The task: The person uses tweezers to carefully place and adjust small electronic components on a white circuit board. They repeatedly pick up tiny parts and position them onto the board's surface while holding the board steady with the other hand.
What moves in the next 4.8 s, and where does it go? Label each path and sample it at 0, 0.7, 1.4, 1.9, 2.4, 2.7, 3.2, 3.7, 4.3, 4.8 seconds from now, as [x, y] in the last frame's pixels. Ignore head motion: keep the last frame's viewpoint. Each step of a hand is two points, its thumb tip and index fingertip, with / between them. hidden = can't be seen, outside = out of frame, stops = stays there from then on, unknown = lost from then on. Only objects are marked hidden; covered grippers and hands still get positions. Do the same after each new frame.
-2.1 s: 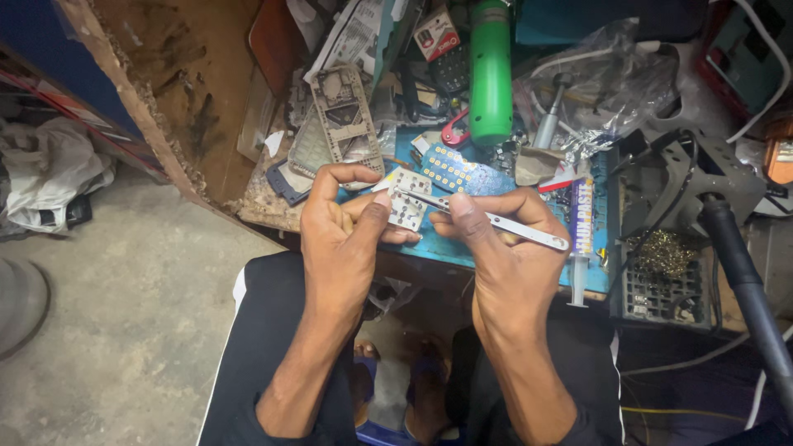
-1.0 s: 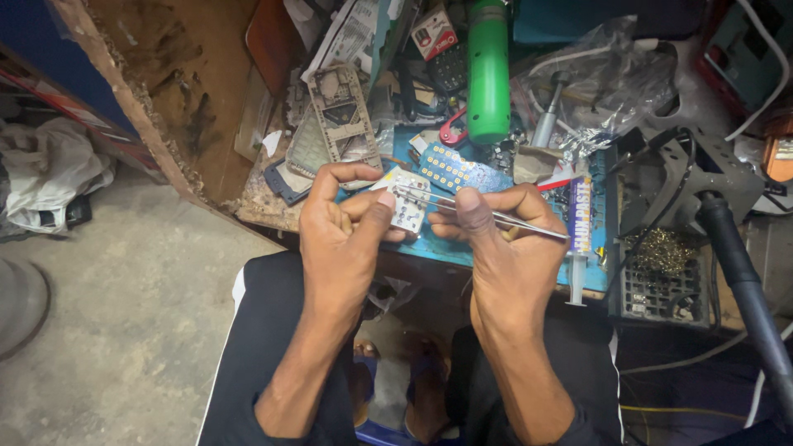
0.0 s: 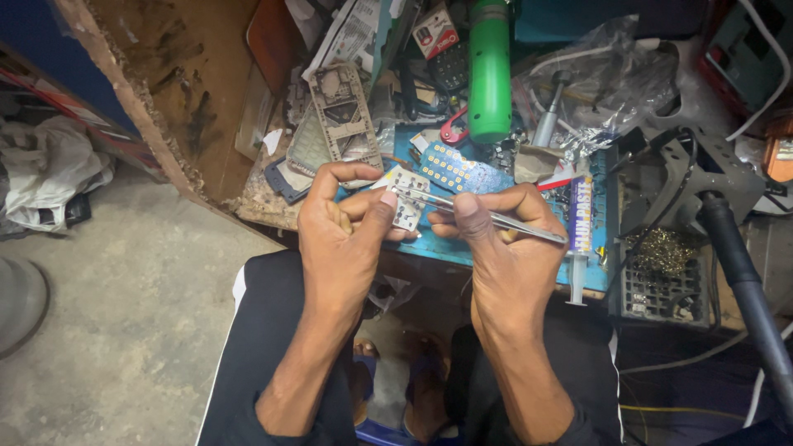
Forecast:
left hand: [392, 190]/[378, 173] [389, 190]/[380, 170] [392, 190]/[393, 168] stops
right hand: [466, 197]/[472, 207] [460, 207]/[474, 204] [453, 217]/[469, 221] stops

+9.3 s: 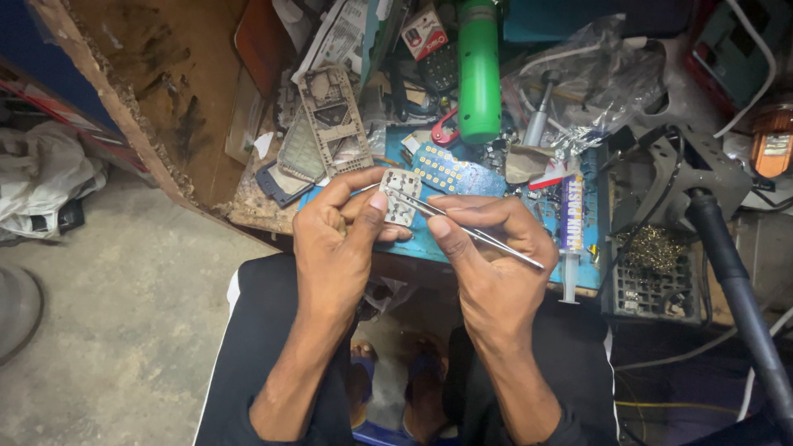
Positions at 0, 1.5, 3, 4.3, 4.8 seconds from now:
small white circuit board: [399, 197] [396, 199] [395, 200] [365, 186] [364, 189]
metal tweezers: [467, 228] [466, 231] [464, 231] [491, 229] [486, 248]
left hand: [381, 193]/[386, 172] [381, 194]/[389, 166] [379, 194]/[387, 166] [345, 185]/[351, 157] [346, 187]/[349, 162]
right hand: [437, 220]/[455, 219] [432, 222]/[450, 222] [433, 223]/[451, 223] [461, 221]/[481, 210] [453, 239]/[461, 231]

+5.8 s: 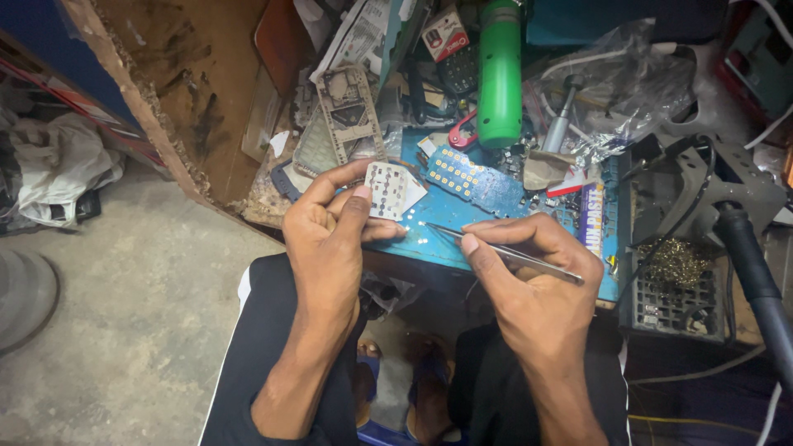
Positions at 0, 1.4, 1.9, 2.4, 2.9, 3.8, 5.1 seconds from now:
metal tweezers: [503, 251] [493, 237] [485, 227] [489, 225] [486, 221] [481, 235] [477, 235]
right hand: [472, 241]/[481, 237] [462, 220]/[473, 217] [454, 210]/[465, 210] [459, 207]/[468, 210] [461, 201]/[470, 210] [451, 220]/[469, 220] [447, 223]/[466, 223]

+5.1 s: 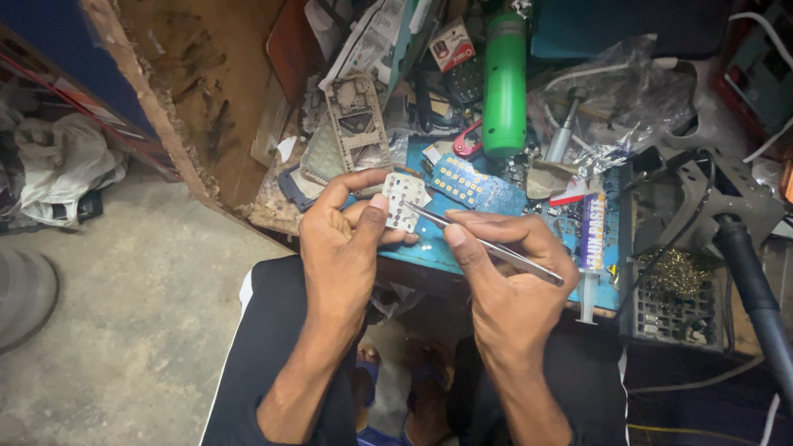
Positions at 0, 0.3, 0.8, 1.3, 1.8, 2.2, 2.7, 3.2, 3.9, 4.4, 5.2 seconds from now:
small white circuit board: [401, 203] [402, 202] [401, 202] [400, 201] [400, 202] [400, 202] [402, 201] [381, 190] stops
metal tweezers: [484, 243] [482, 243] [485, 245] [485, 244] [486, 245] [486, 246] [486, 244] [509, 249] [491, 254] [488, 259] [494, 260]
left hand: [384, 197]/[389, 177] [384, 197]/[390, 177] [383, 198]/[388, 177] [382, 196]/[389, 176] [382, 196]/[389, 176] [382, 196]/[389, 176] [385, 196]/[392, 177] [363, 188]/[369, 169] stops
right hand: [455, 230]/[474, 231] [455, 231]/[472, 232] [457, 232]/[476, 232] [456, 232]/[474, 234] [457, 233]/[473, 234] [457, 232]/[475, 235] [459, 232]/[475, 232] [479, 239]/[502, 235] [460, 247]/[474, 242] [460, 251]/[472, 245] [468, 248]/[482, 247]

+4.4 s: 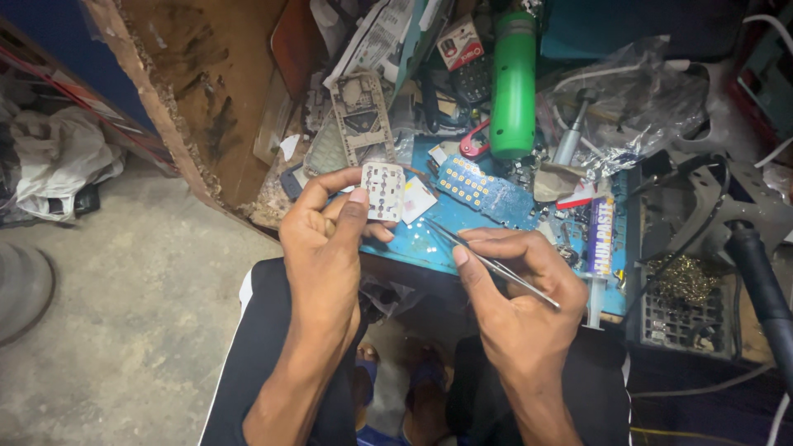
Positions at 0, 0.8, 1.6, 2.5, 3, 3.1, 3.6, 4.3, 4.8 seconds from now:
small white circuit board: [382, 192] [382, 192] [397, 201] stops
metal tweezers: [491, 263] [497, 264] [504, 246] [518, 237] [516, 239] [512, 241] [506, 242] [508, 241] [510, 247]
left hand: [363, 191]/[370, 175] [365, 193]/[368, 175] [379, 198]/[379, 179] [383, 201]/[385, 180] [379, 203]/[382, 175] stops
right hand: [462, 254]/[475, 248] [471, 251]/[485, 251] [474, 234]/[489, 231] [492, 222]/[499, 221] [493, 224]/[500, 224] [489, 228]/[496, 226] [484, 229]/[493, 232] [488, 225]/[492, 231] [485, 235]/[499, 229]

